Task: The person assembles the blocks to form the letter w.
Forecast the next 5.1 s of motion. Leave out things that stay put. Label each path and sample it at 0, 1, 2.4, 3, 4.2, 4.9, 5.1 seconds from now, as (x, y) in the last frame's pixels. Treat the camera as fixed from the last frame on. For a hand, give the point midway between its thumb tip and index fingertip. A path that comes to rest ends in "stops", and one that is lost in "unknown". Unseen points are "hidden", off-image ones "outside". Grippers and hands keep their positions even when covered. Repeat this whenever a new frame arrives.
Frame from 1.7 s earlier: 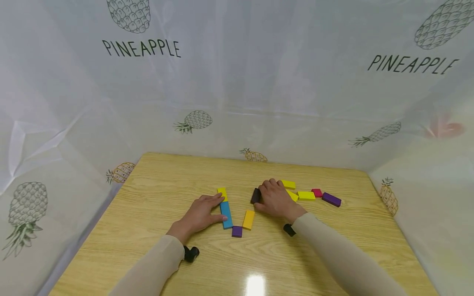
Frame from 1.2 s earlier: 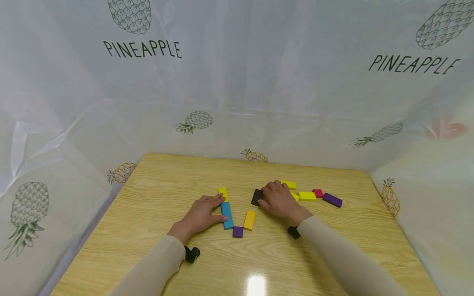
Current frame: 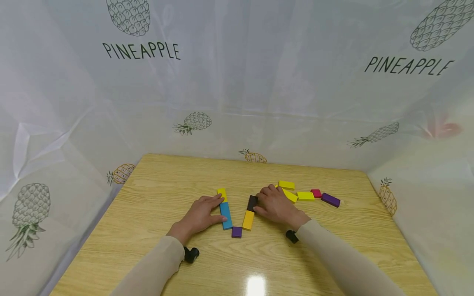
small red square block: hidden hidden (282, 205) (282, 205) (281, 205) (274, 200) (270, 198)
left hand: (225, 211) (225, 211) (255, 214) stops
right hand: (257, 206) (258, 205) (289, 209) (287, 209) (285, 207) (278, 203) (274, 201)

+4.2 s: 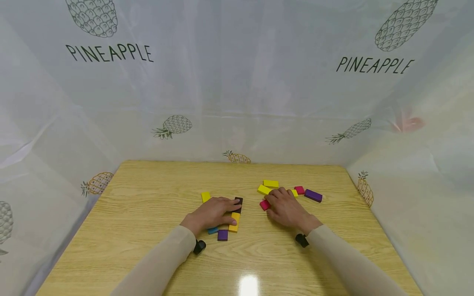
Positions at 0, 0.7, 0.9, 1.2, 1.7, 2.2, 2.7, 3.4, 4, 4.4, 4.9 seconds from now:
small red square block: (264, 205) (257, 201) (253, 198) (249, 197) stops
short yellow block: (293, 193) (293, 193) (293, 193) (293, 193) (293, 193) (293, 193) (293, 193) (293, 193) (293, 193) (290, 198) (285, 208)
right hand: (268, 206) (261, 203) (257, 201) (253, 199) (251, 198) (250, 198) (251, 198) (269, 196) (288, 198) (297, 202) (291, 214)

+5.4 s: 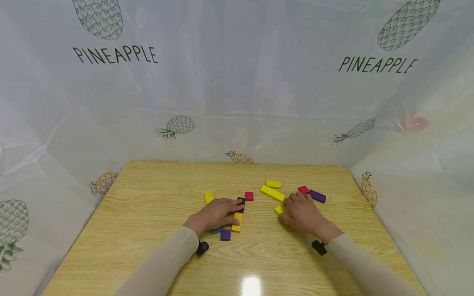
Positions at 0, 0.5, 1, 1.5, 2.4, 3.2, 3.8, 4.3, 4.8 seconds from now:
short yellow block: (280, 210) (283, 215) (279, 213) (264, 210) (260, 206) stops
right hand: (286, 215) (287, 217) (283, 216) (266, 214) (262, 211) (262, 212) (265, 201) (272, 194) (278, 195)

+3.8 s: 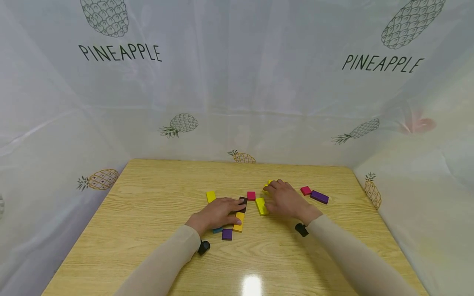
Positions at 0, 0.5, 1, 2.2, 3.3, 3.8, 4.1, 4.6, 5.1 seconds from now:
short yellow block: (270, 183) (270, 183) (270, 183) (267, 183) (271, 192) (271, 217) (268, 224) (267, 222) (266, 220)
long yellow block: (268, 188) (267, 188) (271, 190) hidden (285, 191) stops
right hand: (266, 199) (273, 192) (280, 194) (270, 184) (276, 197) (275, 221) (273, 228) (271, 227) (270, 225)

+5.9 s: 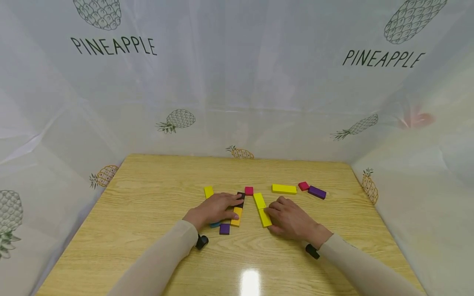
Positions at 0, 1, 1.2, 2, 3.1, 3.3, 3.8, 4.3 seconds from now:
left hand: (242, 211) (246, 206) (256, 213) (265, 223) unknown
right hand: (269, 222) (273, 222) (279, 220) (286, 220) (309, 187) (308, 188) (309, 189) (311, 191)

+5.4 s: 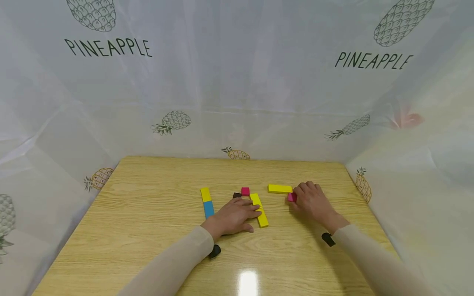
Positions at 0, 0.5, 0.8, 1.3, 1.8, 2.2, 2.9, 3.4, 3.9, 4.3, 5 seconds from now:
long yellow block: (280, 189) (280, 189) (280, 189) (280, 189) (280, 189) (280, 189) (280, 189) (279, 189) (279, 190) (277, 196) (270, 197)
small red square block: (292, 197) (280, 217) (275, 224) (273, 229) stops
right hand: (297, 201) (287, 221) (281, 228) (279, 233) (278, 233) (277, 233) (284, 208) (290, 191) (294, 196) (290, 207) (273, 198)

